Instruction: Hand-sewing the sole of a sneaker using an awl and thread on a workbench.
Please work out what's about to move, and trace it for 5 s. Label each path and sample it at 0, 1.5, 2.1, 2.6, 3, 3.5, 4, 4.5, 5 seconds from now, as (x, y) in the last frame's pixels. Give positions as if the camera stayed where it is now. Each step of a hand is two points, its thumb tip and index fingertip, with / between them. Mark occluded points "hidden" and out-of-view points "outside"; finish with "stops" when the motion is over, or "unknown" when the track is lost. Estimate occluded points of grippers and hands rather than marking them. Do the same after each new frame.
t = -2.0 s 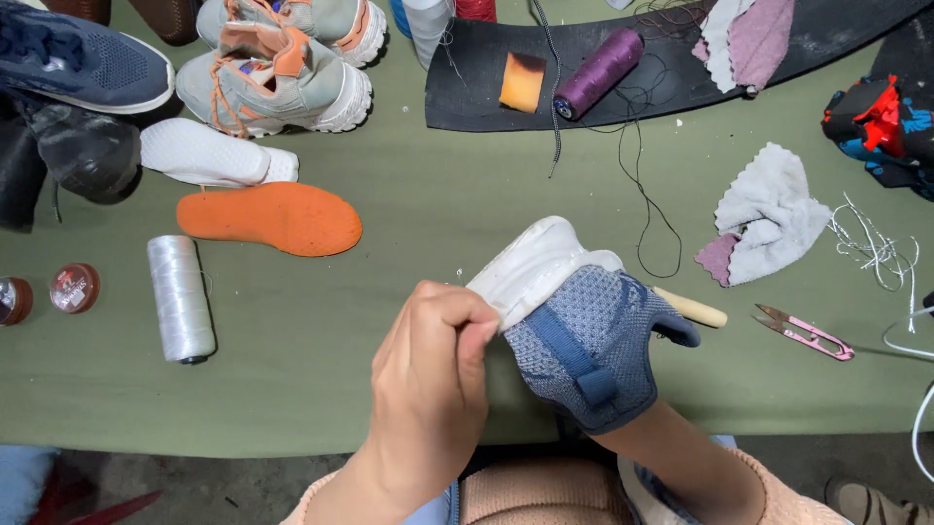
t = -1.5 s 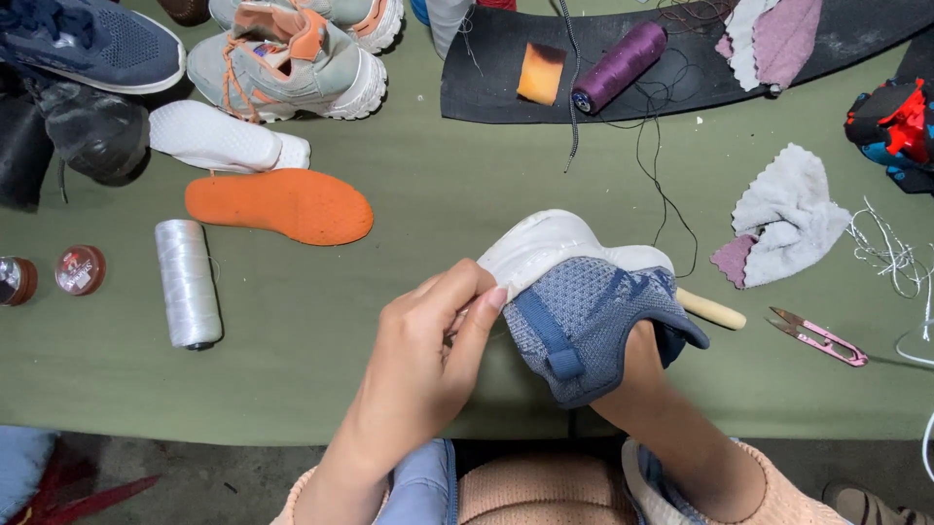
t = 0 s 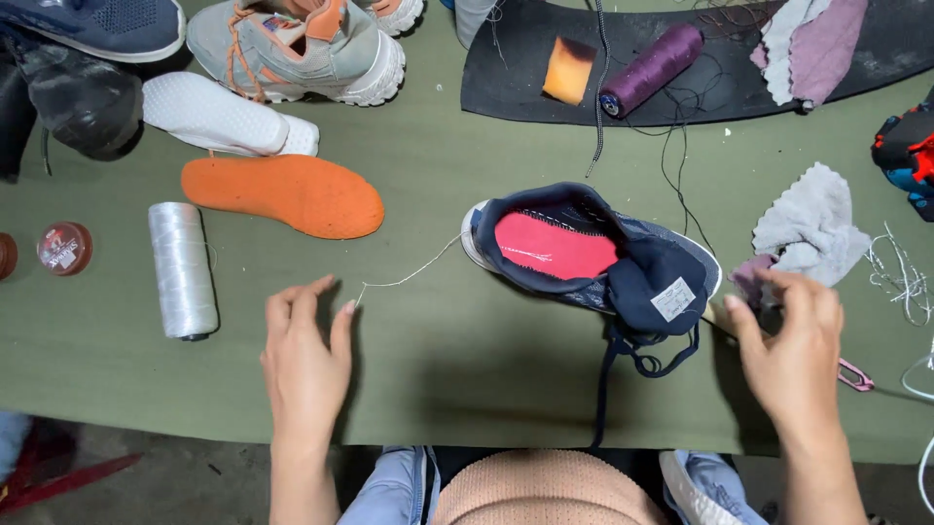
blue knit sneaker with pink lining: (591, 262) (547, 308) (521, 314) (518, 307) (521, 295) (523, 295) (522, 299) (518, 303) (512, 302)
wooden-handled awl: (711, 312) (632, 307) (535, 250) (528, 242) (537, 233) (540, 233) (536, 238) (529, 240) (527, 245)
left hand: (346, 309)/(330, 283) (494, 246)/(497, 208) (496, 212)/(493, 224) (491, 200)/(482, 218) (494, 181)/(468, 202) (493, 184)/(464, 201) (493, 189)/(461, 206) (491, 193)/(465, 218) (488, 198)/(485, 212)
right hand: (733, 305)/(760, 275) (642, 335)/(631, 293) (542, 273)/(548, 239) (538, 270)/(542, 234) (549, 246)/(546, 241) (546, 239)/(545, 226) (544, 253)/(541, 229) (535, 255)/(538, 221) (538, 268)/(536, 230)

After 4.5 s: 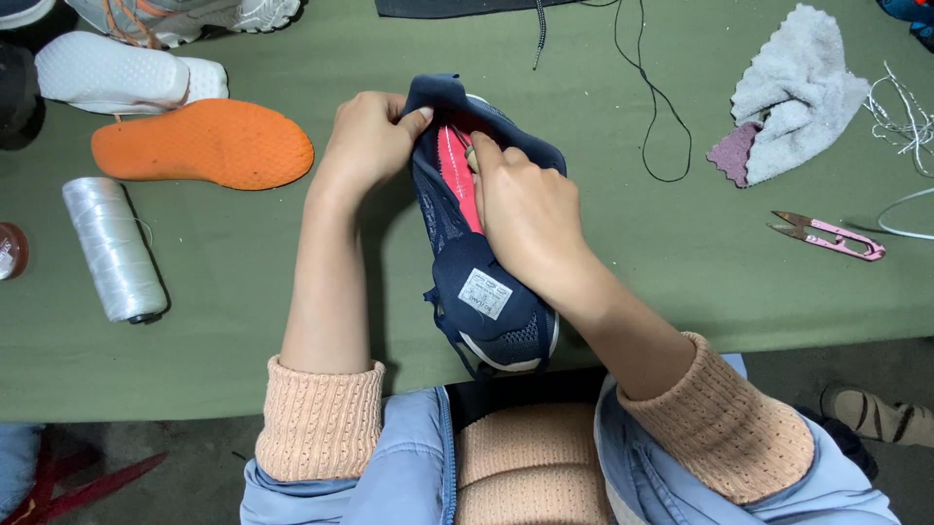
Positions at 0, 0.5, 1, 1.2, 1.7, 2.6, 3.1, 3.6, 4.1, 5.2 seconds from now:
blue knit sneaker with pink lining: (477, 233) (474, 235) (477, 219) (475, 217) (475, 220) (485, 195) (471, 213) (472, 183) (470, 212) (472, 233)
left hand: (422, 111)/(394, 142) (420, 117)/(422, 136) (427, 93)/(401, 122) (426, 96)/(406, 121) (426, 98)/(403, 126) (424, 173)/(421, 124) (429, 147)/(419, 119) (422, 152)/(406, 107) (425, 166)/(412, 118) (421, 137)/(418, 132)
right hand: (480, 172)/(479, 133) (484, 185)/(477, 143) (483, 157)/(486, 156) (481, 156)/(481, 134) (482, 160)/(480, 134) (512, 226)/(502, 201) (496, 205)/(475, 160) (486, 207)/(486, 196) (488, 209)/(468, 165) (476, 188)/(461, 157)

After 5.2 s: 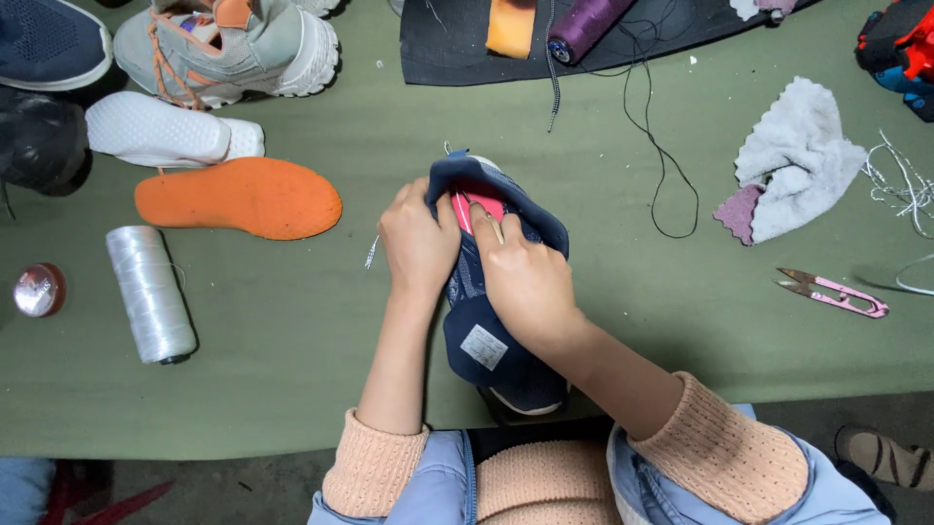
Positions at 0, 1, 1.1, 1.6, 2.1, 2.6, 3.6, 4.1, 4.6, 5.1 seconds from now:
blue knit sneaker with pink lining: (489, 284) (513, 289) (518, 286) (490, 289) (481, 283) (489, 280) (498, 288) (492, 284) (492, 280) (498, 270)
wooden-handled awl: (495, 227) (533, 248) (536, 247) (503, 235) (475, 225) (475, 217) (474, 233) stops
left hand: (442, 196)/(439, 190) (420, 197)/(447, 179) (455, 195)/(453, 175) (444, 208)/(437, 185) (435, 210)/(434, 189) (430, 210)/(432, 195) (449, 206)/(435, 188) (439, 216)/(434, 191) (433, 211)/(430, 195) (426, 199)/(413, 211)
right hand: (494, 246)/(480, 216) (525, 250)/(514, 215) (529, 250)/(520, 213) (488, 244)/(469, 209) (480, 244)/(463, 208) (480, 236)/(464, 202) (475, 267)/(480, 203) (479, 250)/(487, 236) (484, 243)/(484, 232) (472, 254)/(507, 234)

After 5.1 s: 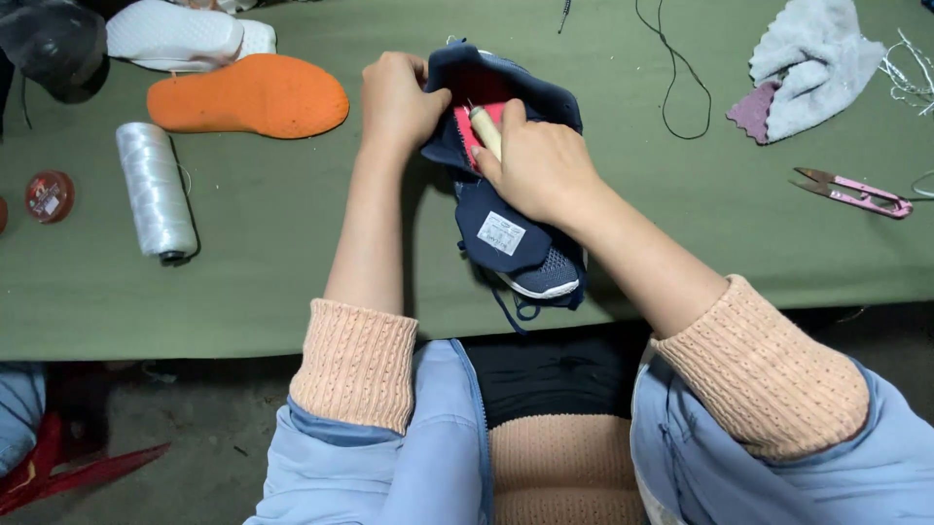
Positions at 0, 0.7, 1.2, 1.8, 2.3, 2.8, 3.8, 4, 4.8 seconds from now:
blue knit sneaker with pink lining: (504, 178) (504, 175) (502, 174) (501, 175) (509, 169) (505, 169) (521, 166) (530, 173) (593, 174)
wooden-handled awl: (485, 128) (483, 129) (485, 120) (488, 111) (488, 102) (484, 103) hidden hidden hidden
left hand: (433, 100)/(420, 105) (442, 103)/(443, 103) (442, 105)/(433, 105) (450, 103)/(430, 106) (448, 101)/(431, 107) (443, 102)/(427, 106) (434, 169)/(441, 108) (448, 180)/(450, 115) (506, 237)/(503, 122)
right hand: (478, 147)/(513, 132) (486, 153)/(513, 153) (507, 127)/(499, 134) (514, 128)/(513, 128) (514, 116)/(514, 121) (512, 118)/(510, 120) (539, 192)/(552, 207) (554, 202)/(564, 212) (599, 238)/(612, 265)

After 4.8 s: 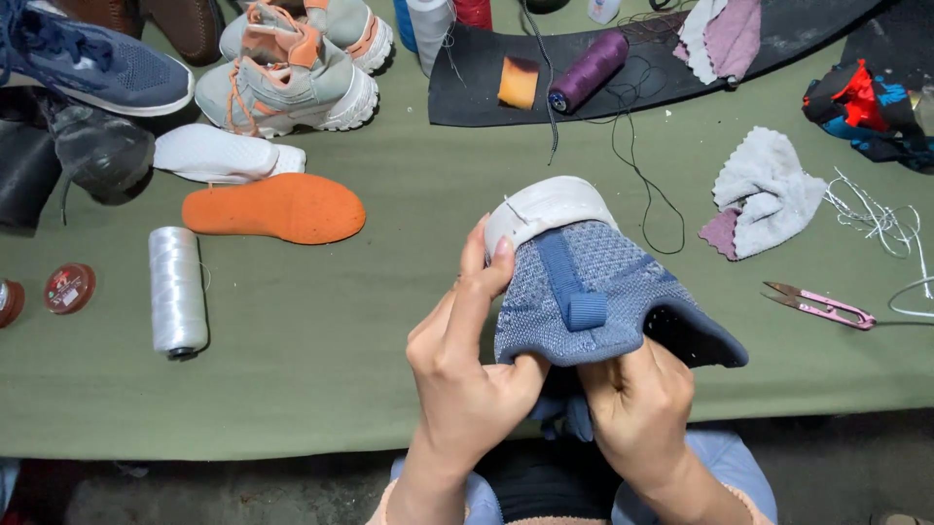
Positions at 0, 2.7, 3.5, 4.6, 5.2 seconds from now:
blue knit sneaker with pink lining: (584, 292) hidden (567, 344) (543, 313) (534, 313)
wooden-handled awl: hidden hidden hidden (532, 291) (506, 273)
white sewing thread strand: hidden (536, 273) (461, 274) (461, 224) (470, 212)
left hand: (509, 350)/(508, 257) (532, 334)/(534, 252) (488, 296)/(498, 303) (487, 240)/(498, 245) (488, 224)/(491, 239)

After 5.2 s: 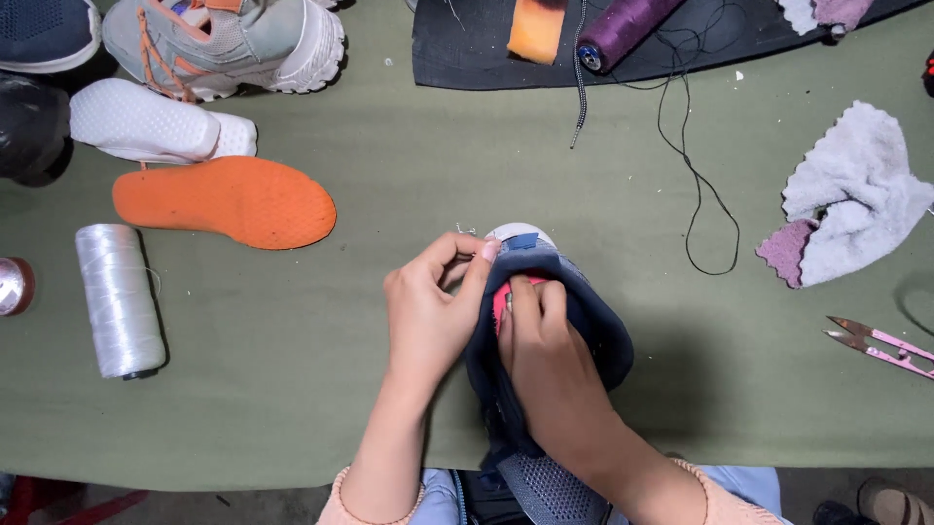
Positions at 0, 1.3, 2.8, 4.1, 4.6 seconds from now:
blue knit sneaker with pink lining: (543, 365) (541, 378) (551, 391) (550, 387) (553, 382)
wooden-handled awl: (509, 302) hidden hidden (696, 356) (696, 356)
white sewing thread strand: (466, 232) hidden (486, 223) (470, 267) (473, 257)
left hand: (488, 250)/(492, 267) (462, 270)/(479, 242) (508, 277)/(490, 234) (572, 445)/(543, 453) (567, 435)/(543, 446)
right hand: (508, 319)/(506, 285) (526, 329)/(517, 267) (538, 355)/(524, 313) (513, 286)/(536, 294) (529, 268)/(535, 283)

